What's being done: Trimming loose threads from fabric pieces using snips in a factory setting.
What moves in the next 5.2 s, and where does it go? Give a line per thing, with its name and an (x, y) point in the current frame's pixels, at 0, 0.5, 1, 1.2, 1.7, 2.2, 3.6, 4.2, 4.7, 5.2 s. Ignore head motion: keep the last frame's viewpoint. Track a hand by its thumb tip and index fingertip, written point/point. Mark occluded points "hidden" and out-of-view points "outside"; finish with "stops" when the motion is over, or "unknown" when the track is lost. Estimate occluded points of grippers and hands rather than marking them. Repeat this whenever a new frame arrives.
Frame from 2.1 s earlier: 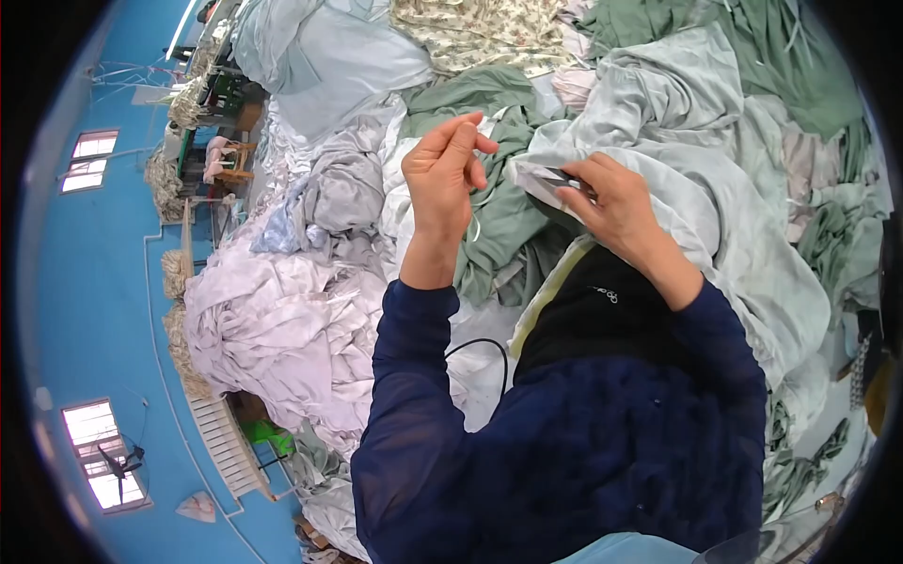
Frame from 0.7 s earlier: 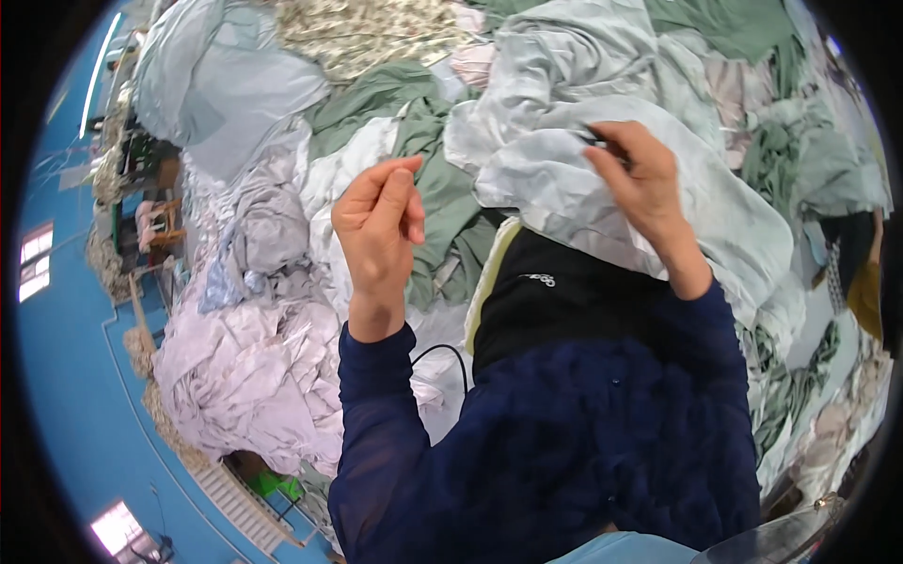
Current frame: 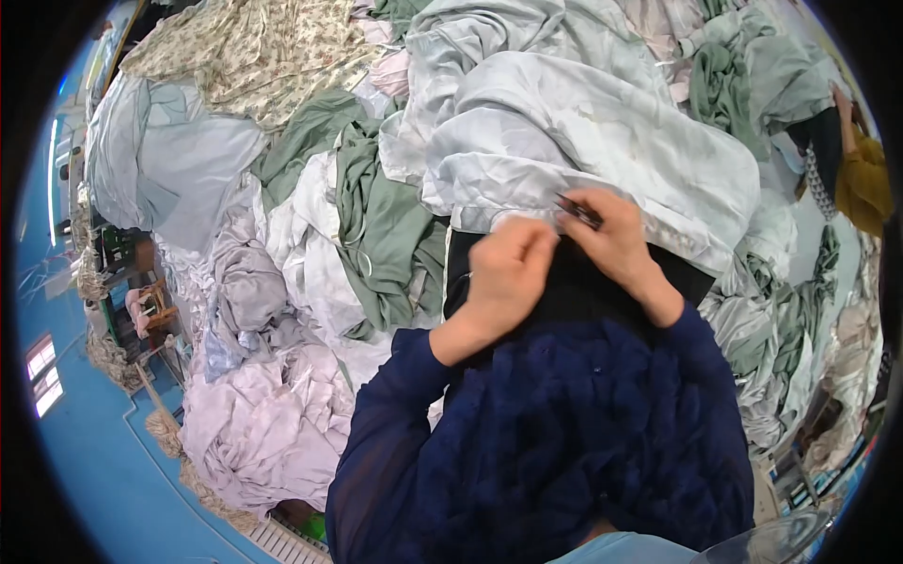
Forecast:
black thread snips: (578, 210) (543, 207) (566, 203) (558, 208) (552, 226) (543, 231) (682, 172) (671, 211) (703, 225) hidden
pale blue-grey printed sheet with green backing: (578, 141) (579, 138) (588, 141) (591, 141) (589, 146) (593, 150) (592, 126) (628, 123) (619, 114) (574, 95)
left hand: (547, 239)/(544, 237) (504, 216)/(499, 215) (539, 217)/(536, 212) (534, 216)/(534, 215) (516, 220)/(515, 226) (518, 225)/(515, 233) (623, 170)/(627, 147) (575, 194)/(596, 186) (560, 175)/(576, 166) (576, 147)/(588, 136)
right hand: (564, 222)/(568, 202) (537, 210)/(547, 207) (545, 208)/(550, 213) (543, 215)/(549, 214) (560, 238)/(559, 213) (557, 241)/(553, 222) (683, 187)/(686, 156) (666, 220)/(682, 206) (694, 215)/(704, 204) (878, 363)/(870, 356)

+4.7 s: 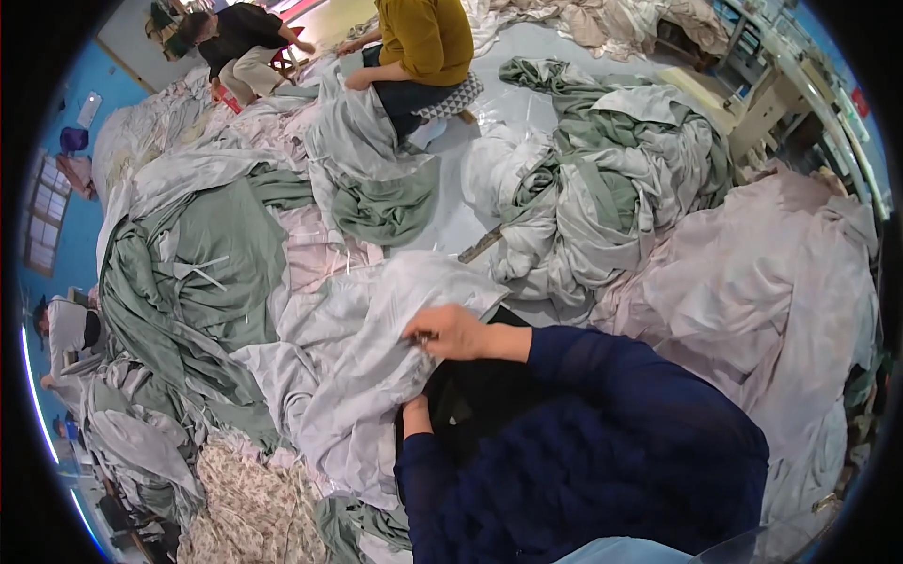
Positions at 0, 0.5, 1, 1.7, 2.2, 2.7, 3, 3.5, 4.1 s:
black thread snips: (425, 336) hidden hidden hidden hidden hidden (414, 363) (422, 358) (446, 301)
pale blue-grey printed sheet with green backing: (360, 360) (360, 364) (360, 364) (350, 369) (366, 356) (356, 365) (356, 361) (346, 358) (342, 370)
left hand: (419, 395)/(415, 379) (401, 373)/(395, 359) (419, 374)/(414, 362) (407, 367)/(403, 352) (414, 353)/(407, 337) (417, 384)/(408, 373) (433, 400)/(422, 395) (442, 423)/(418, 405) (386, 449)/(361, 429)
right hand: (414, 346)/(405, 336) (557, 17)/(560, 32) outside outside outside (424, 342)/(410, 334) (418, 366)/(401, 350) (436, 363)/(413, 348) (447, 308)/(431, 299)

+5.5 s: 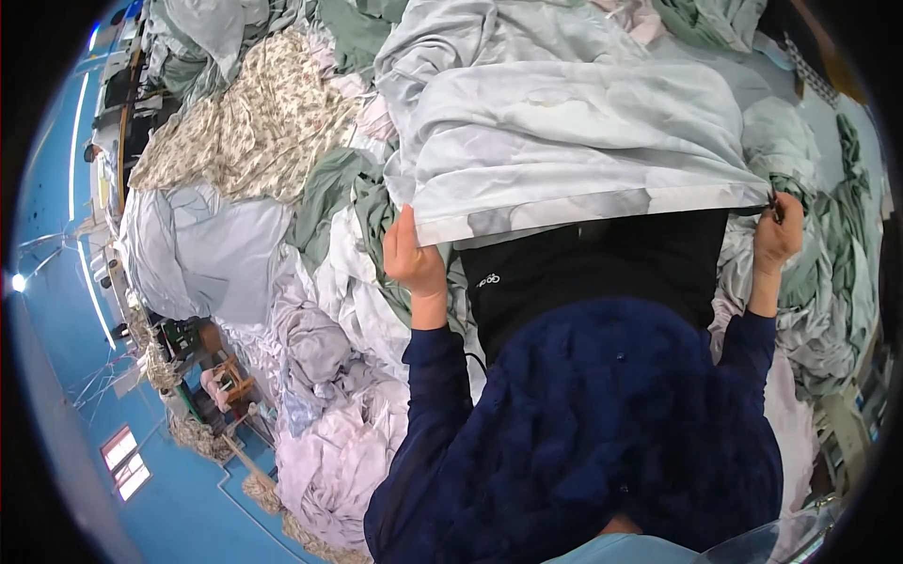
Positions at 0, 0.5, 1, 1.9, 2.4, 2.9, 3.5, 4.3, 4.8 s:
black thread snips: (775, 209) (775, 196) (800, 187) (555, 180) (626, 178) (566, 184) (570, 204) (574, 236) (542, 238)
pale blue-grey printed sheet with green backing: (564, 134) (550, 133) (567, 132) (564, 123) (558, 123) (561, 125) (524, 131) (544, 128) (491, 143)
left hand: (417, 220)/(406, 205) (419, 228)/(406, 213) (422, 237)/(412, 220) (527, 211)/(517, 189) (519, 218)/(508, 193) (459, 246)/(447, 233) (460, 256)/(440, 231) (436, 234)/(434, 223) (384, 260)/(378, 247)
right hand: (773, 205)/(777, 191) (772, 193)/(774, 182) (794, 184)/(796, 173) (542, 191)/(544, 174) (603, 176)/(608, 174) (550, 194)/(549, 181) (628, 187)/(629, 188) (575, 234)/(570, 225) (534, 241)/(519, 204)

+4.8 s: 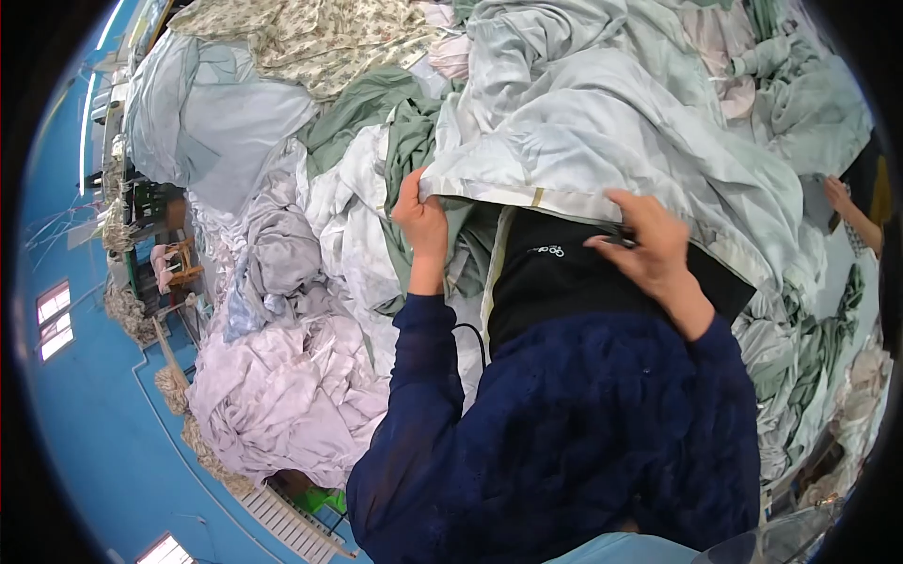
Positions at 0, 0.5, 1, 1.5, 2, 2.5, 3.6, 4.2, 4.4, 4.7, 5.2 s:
black thread snips: (618, 234) (756, 144) (832, 246) (805, 233) (800, 231) (801, 229) (796, 233) (719, 223) (669, 194) (653, 187) (663, 183)
pale blue-grey printed sheet with green backing: (607, 127) (606, 80) (648, 109) (650, 115) (635, 108) (626, 107) (654, 110) (657, 114) stops
left hand: (427, 187)/(428, 170) (477, 186)/(487, 161) (519, 151)/(523, 141) (509, 150)/(501, 149) (508, 154)/(502, 154) (521, 170)/(518, 163) (625, 170)/(625, 167) (624, 191)/(622, 188) (628, 194)/(626, 190) (628, 193)/(625, 189) (630, 202)/(629, 198)
right hand: (604, 234)/(616, 193) (759, 156)/(747, 109) (827, 230)/(831, 216) (804, 225)/(805, 207) (799, 221)/(800, 203) (799, 222)/(800, 202) (791, 221)/(794, 208) (711, 223)/(720, 198) (670, 206)/(675, 178) (653, 197)/(655, 171) (659, 193)/(661, 170)

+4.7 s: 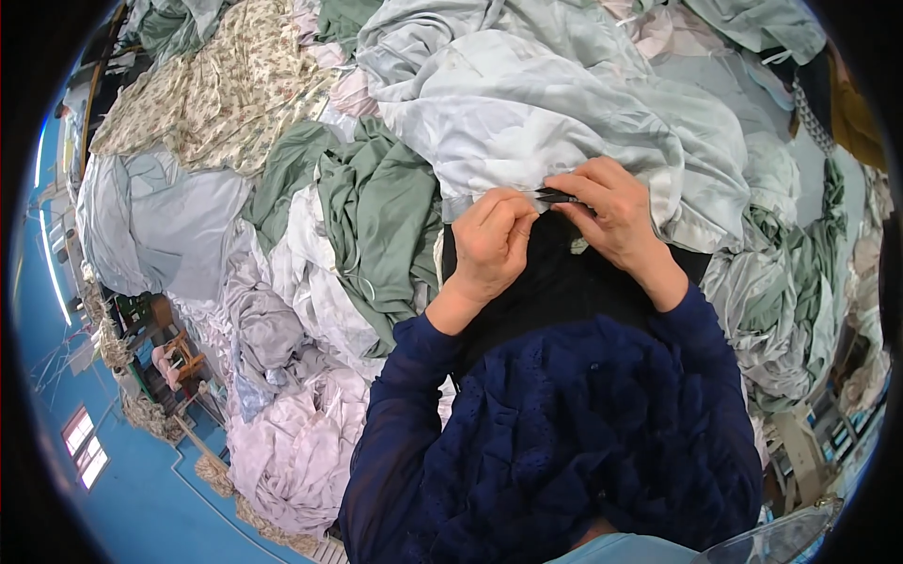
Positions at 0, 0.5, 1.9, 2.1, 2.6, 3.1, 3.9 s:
black thread snips: (557, 196) (569, 185) (562, 177) (575, 172) (577, 187) (576, 182) (526, 212)
left hand: (532, 212)/(525, 212) (536, 222)/(531, 222) (504, 204)/(500, 201) (506, 202)/(501, 201) (526, 189)/(524, 176) (524, 185)/(516, 187) (497, 214)/(496, 220)
right hand: (563, 204)/(554, 179) (570, 196)/(562, 173) (536, 182)/(545, 182) (554, 179)/(562, 184) (557, 191)/(565, 195) (562, 192)/(563, 183) (540, 222)/(535, 200)

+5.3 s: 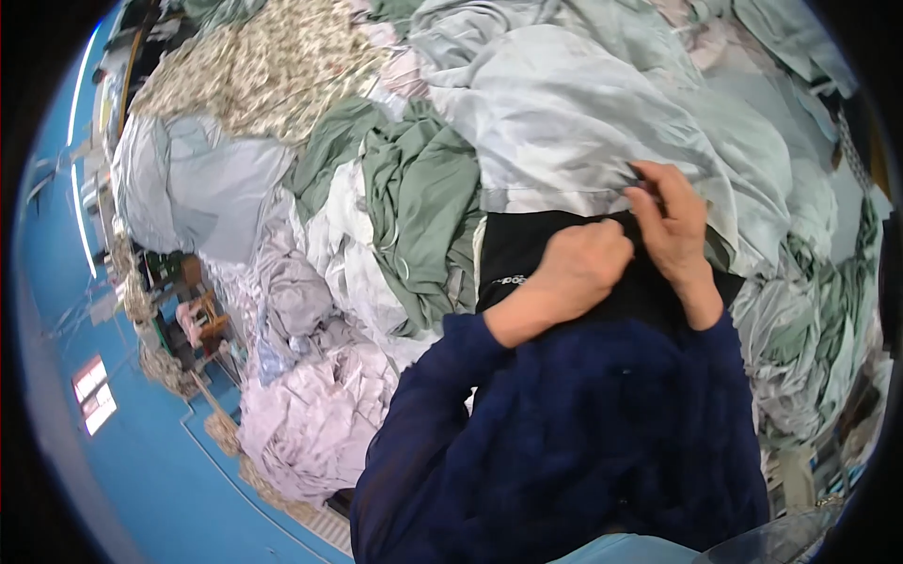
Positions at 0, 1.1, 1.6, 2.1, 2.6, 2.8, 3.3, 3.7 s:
black thread snips: (642, 180) (545, 190) (546, 189) (530, 195) (536, 184) (537, 184) (539, 203) (540, 198)
pale blue-grey printed sheet with green backing: (593, 120) (547, 110) (536, 110) (534, 110) stops
left hand: (624, 261)/(619, 255) (506, 200)/(503, 201) (486, 201)/(485, 203) (515, 199)/(509, 196) (490, 196)/(494, 194) (468, 194)/(475, 193) (454, 201)/(459, 205) (474, 207)/(472, 203)
right hand: (632, 190)/(637, 166) (548, 203)/(539, 176) (551, 201)/(541, 176) (539, 205)/(528, 179) (540, 192)/(532, 171) (540, 191)/(533, 171) (547, 210)/(534, 186) (548, 207)/(538, 184)

